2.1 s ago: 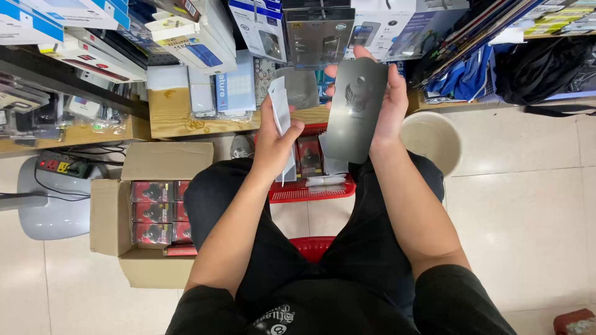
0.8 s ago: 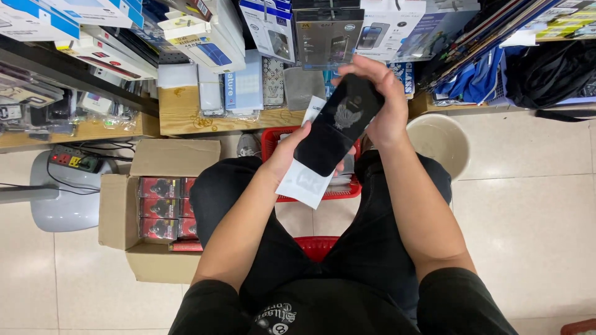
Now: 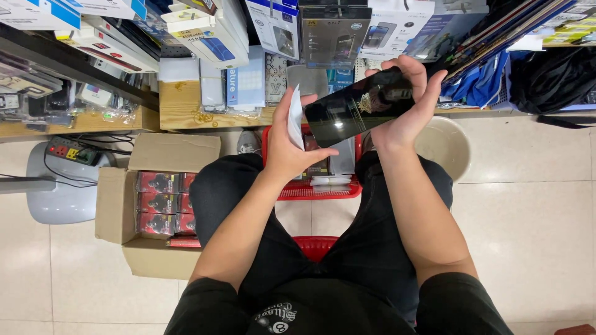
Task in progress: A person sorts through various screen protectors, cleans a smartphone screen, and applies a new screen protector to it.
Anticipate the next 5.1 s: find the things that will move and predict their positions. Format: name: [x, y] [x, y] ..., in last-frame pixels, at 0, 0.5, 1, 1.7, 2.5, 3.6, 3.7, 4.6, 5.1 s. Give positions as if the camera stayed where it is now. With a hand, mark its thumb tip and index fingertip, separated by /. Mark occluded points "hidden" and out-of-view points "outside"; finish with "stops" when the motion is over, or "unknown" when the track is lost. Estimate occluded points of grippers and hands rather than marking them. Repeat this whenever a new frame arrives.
black screen protector with wing logo: [359, 106] [315, 105] [311, 105] [311, 105] [310, 102] [304, 104] [311, 102] [353, 99] [381, 96]
white paper sleeve: [295, 119] [244, 115] [254, 125] [250, 117] [242, 94] [228, 103] [234, 102] [299, 115] [301, 133]
left hand: [339, 154]/[291, 88] [287, 140]/[223, 75] [293, 138]/[247, 83] [285, 133]/[234, 73] [284, 131]/[229, 60] [280, 130]/[253, 80] [284, 132]/[257, 79] [326, 153]/[298, 82] [312, 126]/[313, 101]
right hand: [442, 76]/[400, 63] [342, 125]/[364, 62] [344, 119]/[349, 66] [338, 126]/[351, 74] [339, 126]/[350, 70] [343, 131]/[339, 79] [348, 127]/[347, 68] [383, 113]/[382, 46] [417, 70]/[390, 48]

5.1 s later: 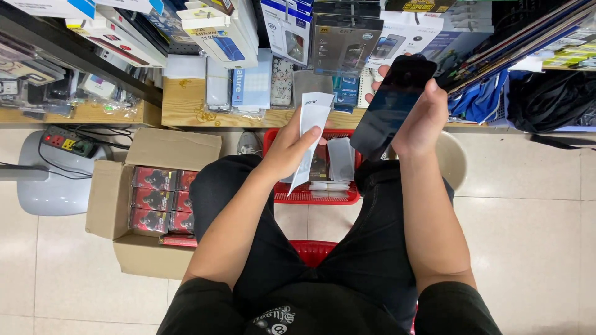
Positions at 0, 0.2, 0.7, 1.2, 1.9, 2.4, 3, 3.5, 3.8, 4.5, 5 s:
black screen protector with wing logo: [392, 106] [388, 107] [399, 113] [386, 115] [404, 109] [387, 114] [373, 109] [340, 119] [331, 111] hidden hidden
white paper sleeve: [310, 138] [308, 138] [313, 140] [326, 163] [335, 164] [335, 174] [344, 175] [332, 169] [322, 159] [321, 147] [304, 126]
left hand: [322, 131]/[323, 107] [310, 120]/[318, 108] [313, 126]/[317, 112] [335, 140]/[338, 136] [338, 149]/[336, 148] [344, 155]/[343, 157] [347, 152]/[346, 152] [331, 133]/[329, 133] [322, 125]/[318, 124] [328, 139]/[322, 127] [299, 107]/[290, 96]
right hand: [429, 83]/[403, 61] [415, 86]/[399, 68] [436, 85]/[402, 60] [425, 85]/[379, 68] [447, 84]/[401, 62] [421, 86]/[380, 69] [408, 84]/[386, 55] [382, 93]/[340, 82] [360, 106]/[341, 93] [332, 126]/[330, 108] [310, 127]/[310, 118]

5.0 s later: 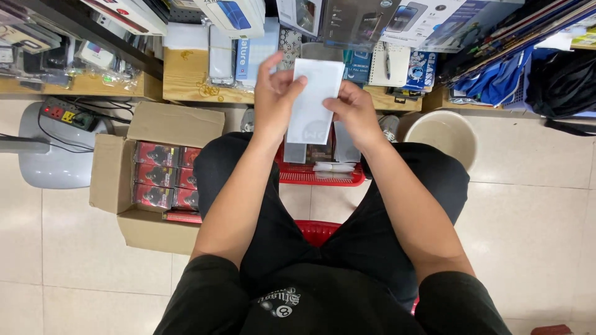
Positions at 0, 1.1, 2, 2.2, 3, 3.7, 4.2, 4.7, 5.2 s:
white paper sleeve: [315, 101] hidden [299, 142] stops
white paper sleeve: hidden [348, 120] [348, 120] [345, 116] [334, 93] [347, 124] [329, 52] [335, 59] [330, 63]
left hand: [312, 80]/[302, 68] [317, 91]/[314, 86] [281, 71]/[288, 82] [243, 74]/[252, 85] [269, 73]/[277, 88] [291, 65]/[291, 60] [280, 74]/[277, 77] [308, 58]/[320, 54] [307, 70]/[315, 66]
right hand: [321, 103]/[321, 93] [310, 143]/[314, 137] [349, 142]/[351, 143] [350, 141]/[351, 144] [351, 115]/[351, 131] [340, 143]/[355, 135] [324, 74]/[328, 57] [410, 58]/[419, 61] [382, 71]/[376, 64]

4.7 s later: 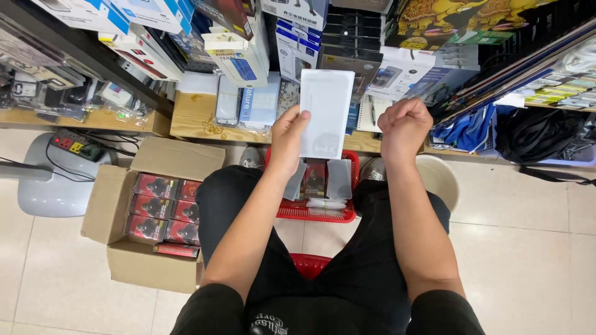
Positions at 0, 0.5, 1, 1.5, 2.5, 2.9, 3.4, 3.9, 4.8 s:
white paper sleeve: [324, 114] [320, 117] [314, 121] [322, 126] [329, 128] [351, 140] [357, 154] [375, 168] [334, 151]
black screen protector with wing logo: hidden hidden hidden hidden hidden [365, 115] [363, 124] [392, 127] [335, 161]
left hand: [304, 109]/[314, 105] [303, 118]/[310, 115] [303, 125]/[307, 118] [320, 132]/[338, 135] [330, 150]/[332, 148] [334, 163]/[335, 161] [331, 139]/[365, 156] [336, 153]/[367, 173] [323, 135]/[358, 150]
right hand: [390, 111]/[397, 115] [366, 121]/[361, 116] [367, 120]/[356, 135] [350, 119]/[349, 122] [352, 121]/[351, 121] [374, 114]/[374, 119] [373, 115]/[375, 120] [437, 90]/[393, 87] [375, 101]/[341, 113]

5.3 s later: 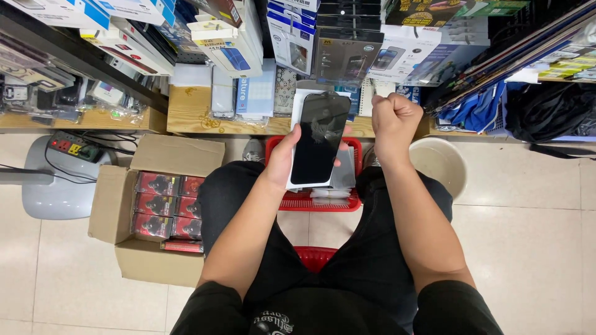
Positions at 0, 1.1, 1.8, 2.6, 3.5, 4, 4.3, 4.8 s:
white paper sleeve: [300, 136] [272, 131] [292, 129] [250, 121] [289, 129] [305, 124] [305, 125] [291, 122]
black screen protector with wing logo: [319, 139] [284, 118] [310, 132] [269, 110] [309, 132] [320, 139] [323, 142] [314, 137]
left hand: [299, 115]/[342, 125] [255, 101]/[297, 94] [296, 121]/[319, 112] [238, 97]/[281, 85] [278, 111]/[319, 113] [301, 124]/[324, 121] [302, 129]/[323, 125] [291, 123]/[323, 120]
right hand: [376, 94]/[384, 122] [299, 177]/[284, 135] [322, 135]/[329, 87] [282, 197]/[264, 165] [307, 172]/[288, 139] [314, 156]/[312, 110] [320, 147]/[322, 101] [338, 132]/[344, 84]

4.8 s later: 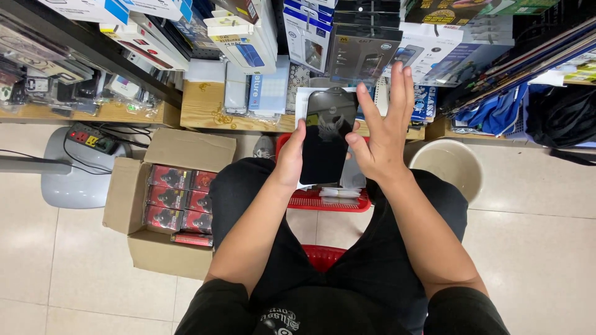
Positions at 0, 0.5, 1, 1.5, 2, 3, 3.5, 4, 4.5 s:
white paper sleeve: [304, 121] [319, 122] [292, 125] [275, 130] [299, 128] [281, 129] [284, 141] stops
black screen protector with wing logo: [327, 137] [333, 139] [314, 128] [285, 115] [316, 138] [286, 118] stops
left hand: [304, 122]/[336, 120] [315, 122]/[332, 116] [293, 102]/[324, 103] [257, 94]/[304, 89] [298, 110]/[334, 117] [262, 98]/[289, 85] [256, 103]/[289, 88] [249, 100]/[289, 87] [253, 99]/[281, 89]
right hand: [352, 133]/[360, 85] [326, 151]/[329, 101] [303, 180]/[295, 133] [295, 208]/[277, 171] [357, 135]/[354, 91] [316, 199]/[303, 144] [308, 197]/[292, 153] [319, 180]/[307, 142] [315, 185]/[303, 147]

